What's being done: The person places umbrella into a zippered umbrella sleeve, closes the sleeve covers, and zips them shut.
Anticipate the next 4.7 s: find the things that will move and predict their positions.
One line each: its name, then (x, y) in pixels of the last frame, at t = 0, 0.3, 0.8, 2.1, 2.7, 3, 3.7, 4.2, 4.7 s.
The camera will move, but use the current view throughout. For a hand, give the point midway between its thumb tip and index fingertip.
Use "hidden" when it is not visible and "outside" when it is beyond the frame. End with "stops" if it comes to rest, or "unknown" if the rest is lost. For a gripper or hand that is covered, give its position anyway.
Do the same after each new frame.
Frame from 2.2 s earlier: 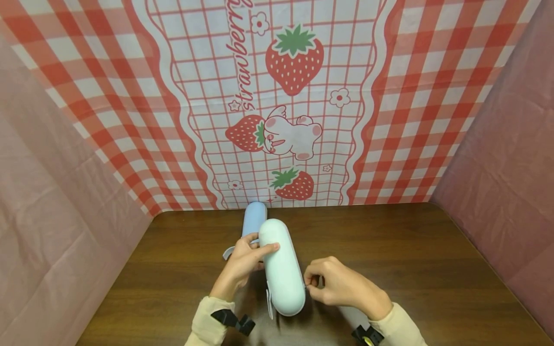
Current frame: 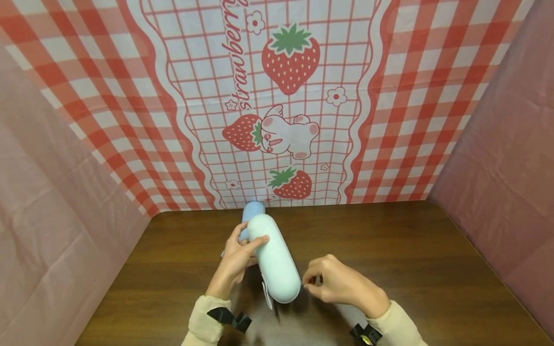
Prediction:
mint green zippered umbrella case: (274, 259) (275, 259) (275, 260) (272, 255) (270, 254) (269, 254) (268, 253) (266, 249) (267, 245)
left hand: (265, 227) (264, 227) (264, 227) (261, 225) (257, 225) (257, 225) (256, 226) (253, 224) (251, 222)
right hand: (310, 284) (309, 284) (309, 284) (310, 284) (308, 284) (307, 285) (304, 286) (300, 286) (307, 267)

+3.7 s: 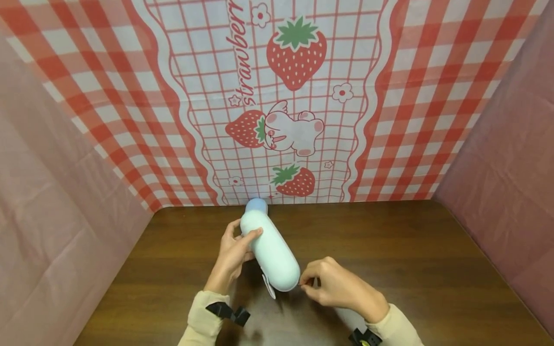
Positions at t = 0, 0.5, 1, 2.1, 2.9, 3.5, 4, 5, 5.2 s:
mint green zippered umbrella case: (270, 251) (269, 247) (270, 243) (289, 245) (295, 284) (297, 293) (297, 297) stops
left hand: (259, 223) (255, 221) (253, 220) (267, 228) (303, 254) (313, 273) stops
right hand: (307, 285) (303, 285) (310, 266) (311, 247) (315, 259) (316, 253) (321, 250) stops

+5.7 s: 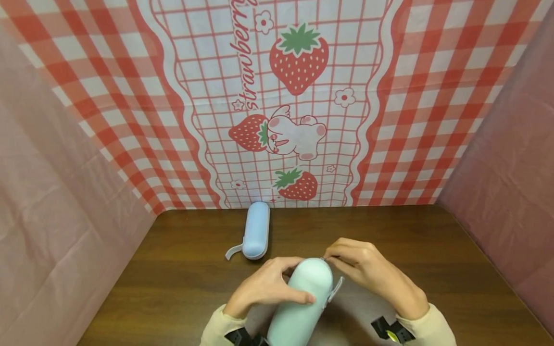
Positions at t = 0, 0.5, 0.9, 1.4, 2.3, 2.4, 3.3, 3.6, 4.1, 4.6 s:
left hand: (319, 280) (317, 286) (321, 288) (319, 281) (320, 292) (320, 290) (311, 269) (310, 268) (308, 271) (306, 271)

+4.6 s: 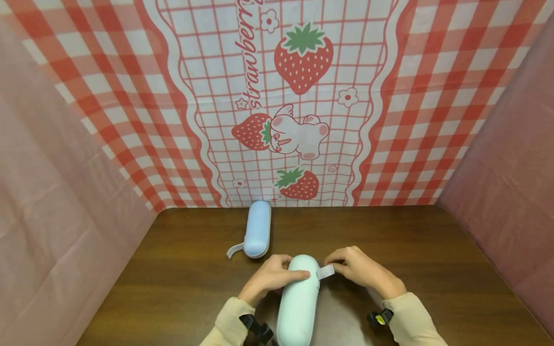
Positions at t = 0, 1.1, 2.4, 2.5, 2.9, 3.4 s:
mint green zippered umbrella case: (299, 301) (305, 292) (310, 264) (308, 260) (300, 246) (295, 233)
left hand: (308, 270) (296, 300) (305, 243) (304, 240) (302, 234) (299, 226)
right hand: (331, 263) (329, 268) (325, 276) (322, 272) (309, 258) (302, 245)

